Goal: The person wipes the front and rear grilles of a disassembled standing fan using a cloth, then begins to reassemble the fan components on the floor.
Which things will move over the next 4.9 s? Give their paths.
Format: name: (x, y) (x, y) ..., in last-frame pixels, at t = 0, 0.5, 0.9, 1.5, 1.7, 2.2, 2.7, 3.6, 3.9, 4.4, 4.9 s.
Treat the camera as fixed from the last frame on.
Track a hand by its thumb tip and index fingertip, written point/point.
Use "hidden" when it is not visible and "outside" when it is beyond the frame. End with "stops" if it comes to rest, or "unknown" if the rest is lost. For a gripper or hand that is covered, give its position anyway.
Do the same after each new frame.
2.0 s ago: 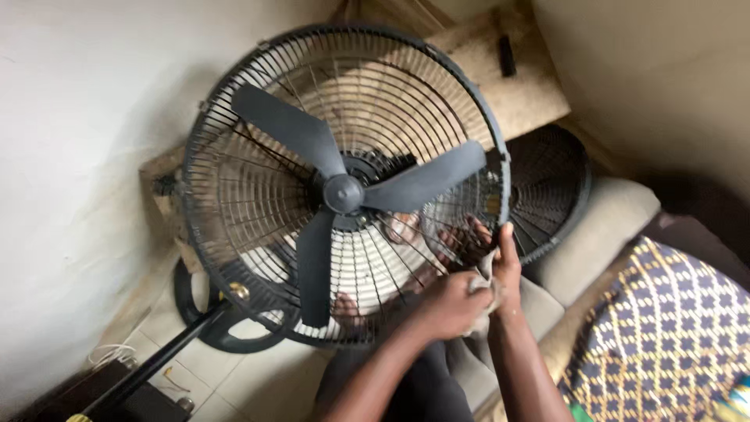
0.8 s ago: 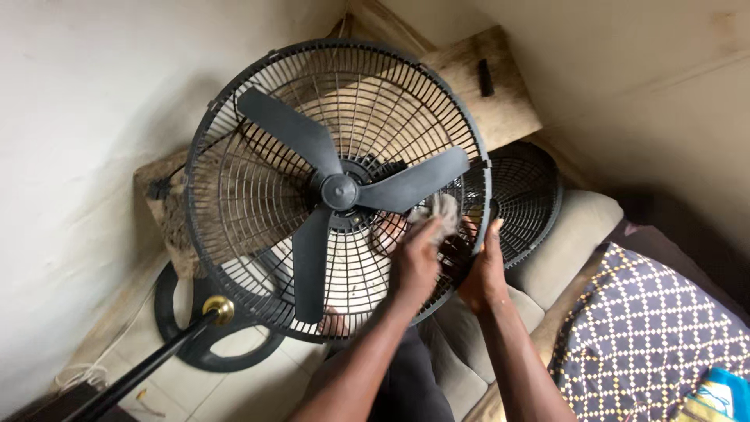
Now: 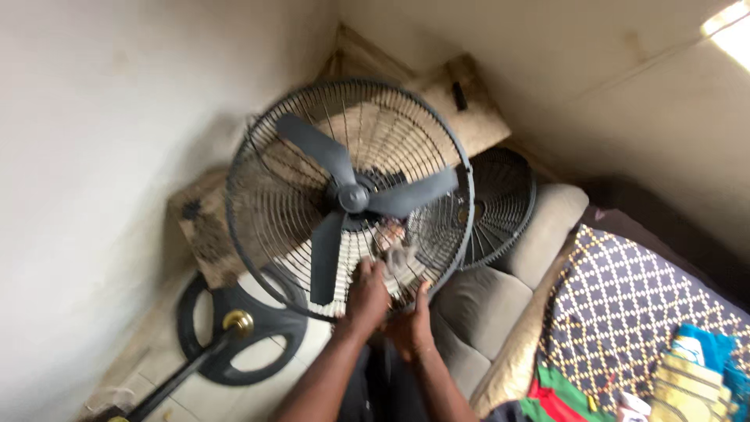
black fan head with rear grille, blades and motor: (352, 198) (348, 205) (353, 208) (349, 207) (350, 208) (350, 213) (353, 216) (351, 226) (349, 227) (346, 209) (352, 207)
grey cleaning cloth: (397, 263) (397, 302) (387, 317) (371, 311) (363, 302) (361, 302) (324, 282) (345, 324) (356, 319) hidden hidden
left hand: (378, 282)/(380, 268) (390, 310)/(393, 305) (367, 316)/(370, 316) (359, 318)/(360, 314) (363, 331)/(351, 310) (356, 285)/(343, 280) (345, 301)/(336, 295) (341, 315)/(338, 315) (367, 356)/(357, 325) (361, 346)/(364, 312) (344, 307)/(361, 295)
right hand: (426, 285)/(384, 287) (418, 280)/(385, 281) (449, 266)/(420, 277) (409, 283)/(390, 289) (414, 283)/(393, 288) (416, 288)/(400, 293) (414, 288)/(400, 298) (412, 308)/(402, 309) (414, 308)/(404, 310) (418, 288)/(409, 290) (387, 332)/(383, 290)

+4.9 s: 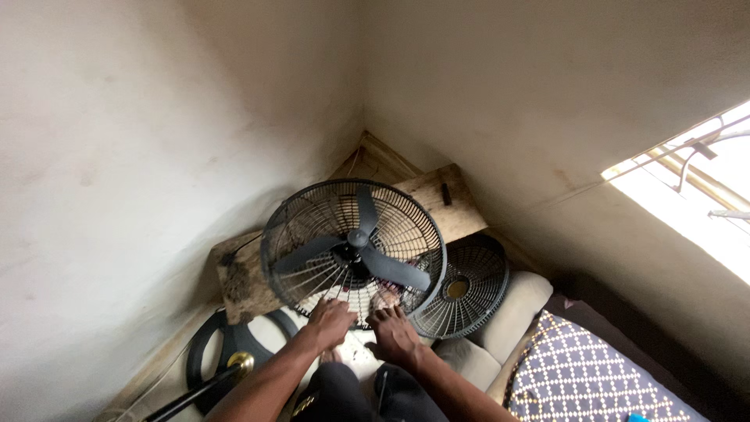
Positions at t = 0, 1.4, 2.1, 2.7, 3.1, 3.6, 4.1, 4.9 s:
black fan head with rear grille, blades and motor: (355, 249) (341, 282) (354, 265) (356, 254) (355, 243) (356, 246) (359, 250) (364, 270)
grey cleaning cloth: hidden (388, 244) (274, 227) hidden hidden hidden hidden (315, 230)
left hand: (336, 326)/(351, 320) (388, 255)/(387, 248) (265, 220)/(273, 229) (286, 243)/(320, 262) (294, 255)/(325, 263) (296, 256)/(312, 273) (301, 246)/(307, 264) (313, 247)/(310, 237)
right hand: (366, 346)/(368, 314) (363, 298)/(382, 290) (389, 281)/(413, 265) (386, 278)/(409, 276) (414, 234)/(441, 227) (422, 226)/(437, 237) (412, 231)/(427, 213) (397, 250)/(430, 228)

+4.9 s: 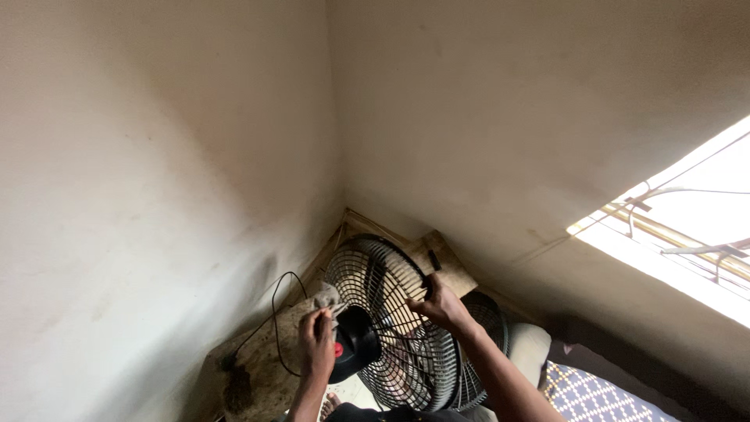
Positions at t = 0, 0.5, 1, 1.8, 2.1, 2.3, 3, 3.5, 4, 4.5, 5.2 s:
black fan head with rear grille, blades and motor: (379, 326) (379, 329) (377, 324) (377, 327) (378, 325) (377, 325) (375, 332) (375, 327) (368, 319) (370, 323) (362, 318)
grey cleaning cloth: (326, 298) (376, 297) (388, 303) (393, 301) (394, 301) (396, 298) (396, 299) (392, 296) (384, 274) (382, 298) (376, 293)
left hand: (328, 314)/(322, 305) (379, 313)/(364, 304) (392, 319)/(381, 300) (388, 307)/(387, 299) (385, 308)/(381, 298) (390, 318)/(378, 294) (401, 323)/(384, 297) (402, 320)/(389, 299) (431, 308)/(424, 286) (427, 359)/(422, 328) (418, 348)/(411, 320)
right hand: (406, 300)/(429, 274) (405, 306)/(432, 276) (407, 302)/(431, 282) (403, 312)/(428, 293) (406, 312)/(431, 292) (405, 313)/(430, 289) (400, 305)/(419, 264) (399, 301)/(411, 266) (403, 296)/(394, 270) (390, 304)/(402, 259) (385, 294)/(394, 253)

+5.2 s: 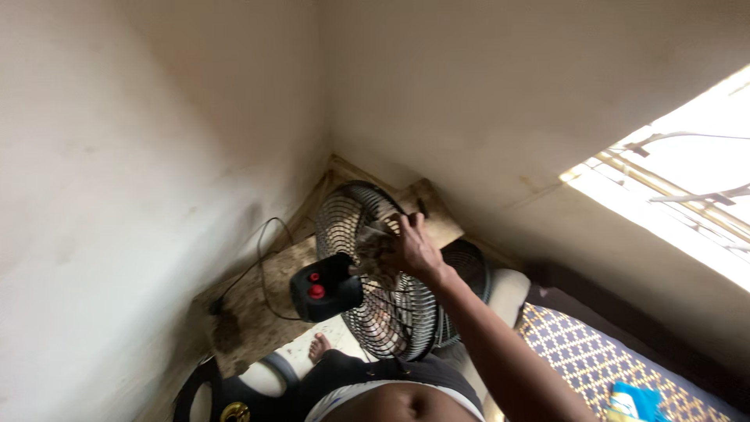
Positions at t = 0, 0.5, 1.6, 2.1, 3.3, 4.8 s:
black fan head with rear grille, blades and motor: (362, 278) (382, 279) (373, 288) (366, 297) stops
grey cleaning cloth: (377, 254) (397, 251) (390, 262) (390, 263) (389, 324) (395, 326)
left hand: (424, 314)/(418, 286) (415, 299)/(406, 271) (398, 284)/(385, 258) (390, 271)/(383, 267) (393, 321)/(389, 317) (391, 322)/(386, 313)
right hand: (387, 256)/(399, 215) (406, 263)/(420, 219) (397, 260)/(410, 228) (404, 238)/(404, 256) (409, 240)/(409, 255) (406, 230)/(404, 245)

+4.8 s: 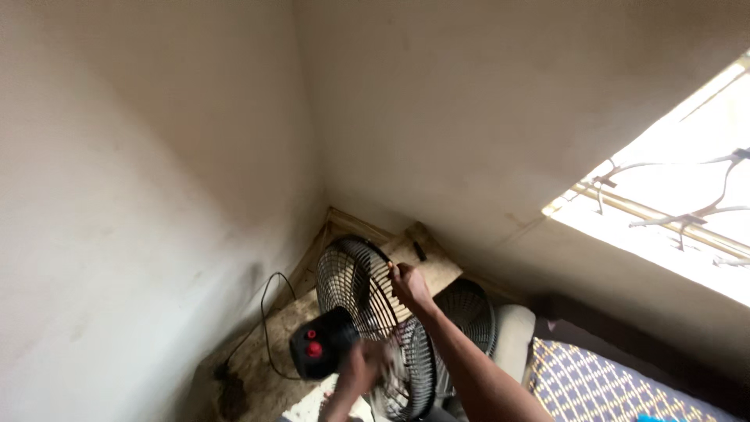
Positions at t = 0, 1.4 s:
grey cleaning cloth: (390, 359) (380, 297)
left hand: (385, 354)/(381, 346) (388, 304)/(368, 289)

